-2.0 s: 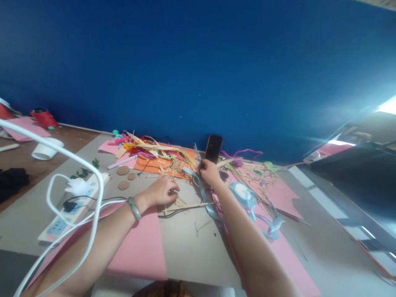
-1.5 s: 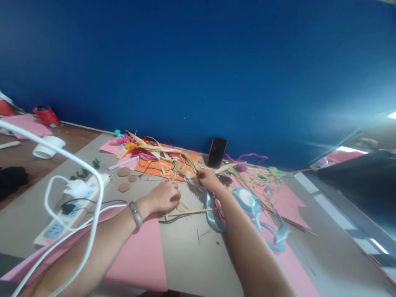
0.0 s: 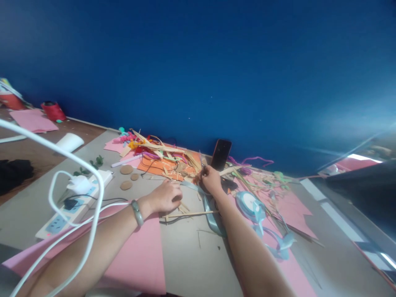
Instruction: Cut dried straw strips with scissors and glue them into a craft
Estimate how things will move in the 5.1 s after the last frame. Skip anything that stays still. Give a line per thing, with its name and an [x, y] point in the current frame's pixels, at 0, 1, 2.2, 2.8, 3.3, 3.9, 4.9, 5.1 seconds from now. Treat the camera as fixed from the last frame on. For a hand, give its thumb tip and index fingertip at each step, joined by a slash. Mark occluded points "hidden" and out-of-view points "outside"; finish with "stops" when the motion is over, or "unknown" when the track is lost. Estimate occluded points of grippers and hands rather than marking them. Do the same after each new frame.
black-handled scissors: [202, 167] [199, 165] [207, 167] [189, 180] [189, 177] [190, 176] [192, 173] [192, 172]
left hand: [180, 201]/[178, 202] [177, 196]/[182, 201] [173, 194]/[180, 201] [156, 173]/[165, 173] [167, 181]/[171, 182] [174, 187]/[174, 190] [163, 172]/[164, 174] [162, 170]/[164, 172]
right hand: [202, 174]/[202, 173] [202, 174]/[201, 170] [197, 185]/[201, 179] [190, 192]/[190, 190] [191, 189]/[191, 187] [190, 186]/[191, 184] [188, 183]/[192, 182] [189, 182]/[192, 181]

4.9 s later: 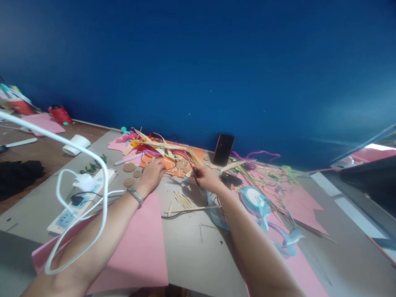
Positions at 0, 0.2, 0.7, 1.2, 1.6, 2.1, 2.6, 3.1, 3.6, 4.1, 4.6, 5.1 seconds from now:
black-handled scissors: [193, 169] [193, 168] [197, 161] [200, 163] [187, 180] [187, 169] [181, 177] [179, 178] [179, 177] [180, 176] [192, 163] [195, 162]
short dried straw strip: hidden [162, 168] [181, 171] [180, 170] [180, 178] [176, 168] [174, 168] [173, 169] [173, 169] [174, 168] [181, 174] [182, 171]
left hand: [165, 169]/[166, 171] [164, 167]/[166, 169] [178, 170]/[175, 171] [171, 162]/[176, 173] [183, 178]/[179, 181] [176, 167]/[173, 168] [172, 164]/[170, 166] [172, 165]/[171, 166] [172, 165]/[170, 167] [173, 163]/[170, 167] [182, 175]/[180, 177] [182, 173]/[178, 167]
right hand: [189, 179]/[193, 178] [191, 179]/[194, 178] [182, 176]/[190, 172] [187, 171]/[193, 172] [191, 178]/[188, 180] [179, 177]/[186, 179] [174, 185]/[182, 187] [172, 188]/[180, 188] [171, 186]/[181, 190] [173, 182]/[183, 190] [179, 173]/[185, 179] [183, 171]/[187, 178]

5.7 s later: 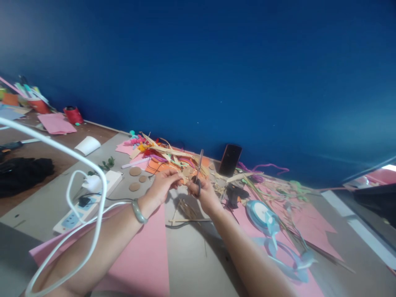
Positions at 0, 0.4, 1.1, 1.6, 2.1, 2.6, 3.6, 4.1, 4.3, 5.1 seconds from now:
black-handled scissors: [198, 174] [193, 180] [189, 184] [189, 184] [190, 181] [188, 183] [194, 174] [196, 177] [196, 176] [188, 183]
left hand: [184, 174]/[180, 177] [180, 169]/[178, 174] [179, 173]/[179, 175] [181, 172]/[180, 174] [181, 171]/[179, 175] [180, 170]/[178, 173] [184, 175]/[182, 179] [187, 184]/[190, 182] [188, 183]/[187, 183] [184, 175]/[183, 178]
right hand: [186, 182]/[190, 190] [185, 191]/[193, 190] [183, 196]/[198, 196] [184, 194]/[198, 197] [185, 191]/[198, 196] [182, 196]/[192, 196] [185, 184]/[190, 191] [188, 187]/[191, 195] [189, 186]/[192, 195] [185, 195]/[195, 196]

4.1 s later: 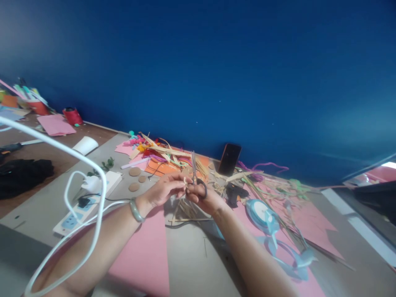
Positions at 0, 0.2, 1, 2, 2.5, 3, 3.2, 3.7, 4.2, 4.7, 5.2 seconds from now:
black-handled scissors: [195, 177] [195, 176] [188, 182] [190, 182] [202, 168] [202, 169] [203, 168] [197, 171] [187, 180] [188, 181] [192, 179]
short dried straw strip: [185, 183] [187, 183] [182, 176] [183, 176] [184, 175] [191, 184] [190, 183] [188, 179] [182, 177] stops
left hand: [186, 183]/[189, 182] [187, 183]/[186, 183] [183, 175]/[182, 178] [183, 175]/[182, 178] [182, 173]/[180, 175] [189, 191]/[191, 192] [188, 187]/[189, 186] [188, 182]/[185, 178] [182, 175]/[180, 176] stops
right hand: [187, 186]/[190, 195] [188, 185]/[191, 195] [185, 195]/[195, 196] [186, 193]/[203, 195] [193, 177]/[197, 187] [191, 180]/[199, 190] [191, 181]/[198, 190] [188, 181]/[193, 188] [184, 191]/[195, 193] [184, 191]/[196, 194] [186, 185]/[198, 192]

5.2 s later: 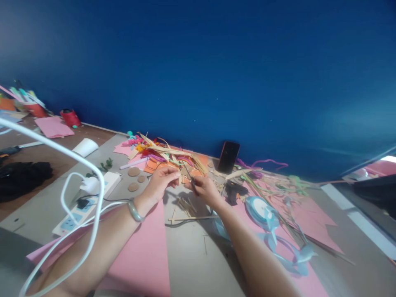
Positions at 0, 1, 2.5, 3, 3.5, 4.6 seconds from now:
black-handled scissors: [191, 177] [214, 163] [204, 165] [202, 168] [205, 168] [186, 178]
short dried straw strip: hidden hidden [174, 174] [183, 174] [185, 175] [178, 172]
left hand: [181, 174]/[179, 177] [173, 180]/[176, 181] [174, 179]/[176, 180] [180, 173]/[179, 172] [182, 175]/[180, 176] [177, 172]/[177, 172]
right hand: [185, 184]/[196, 191] [204, 165]/[203, 175] [195, 171]/[197, 183] [188, 178]/[193, 175] [188, 179]/[192, 177] [181, 191]/[194, 192]

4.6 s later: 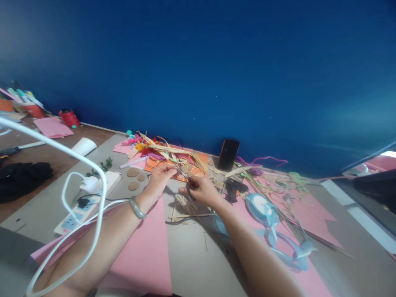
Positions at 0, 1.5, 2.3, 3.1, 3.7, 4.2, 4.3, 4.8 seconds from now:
black-handled scissors: [186, 177] [187, 177] [188, 177] [198, 167] [200, 167] [194, 174] [192, 176] [189, 179]
short dried straw strip: [178, 171] [178, 171] [180, 171] [186, 177] [187, 176] [181, 171] [179, 171] [178, 173]
left hand: [177, 170]/[177, 171] [178, 171]/[177, 172] [179, 171]/[179, 173] [184, 183]/[188, 177] [186, 178]/[185, 179] [179, 172]/[177, 174] stops
right hand: [181, 189]/[194, 190] [184, 190]/[196, 189] [184, 188]/[198, 190] [188, 179]/[195, 186] [188, 176]/[193, 182] [187, 184]/[195, 185] [188, 188]/[198, 186] [188, 190]/[200, 189]

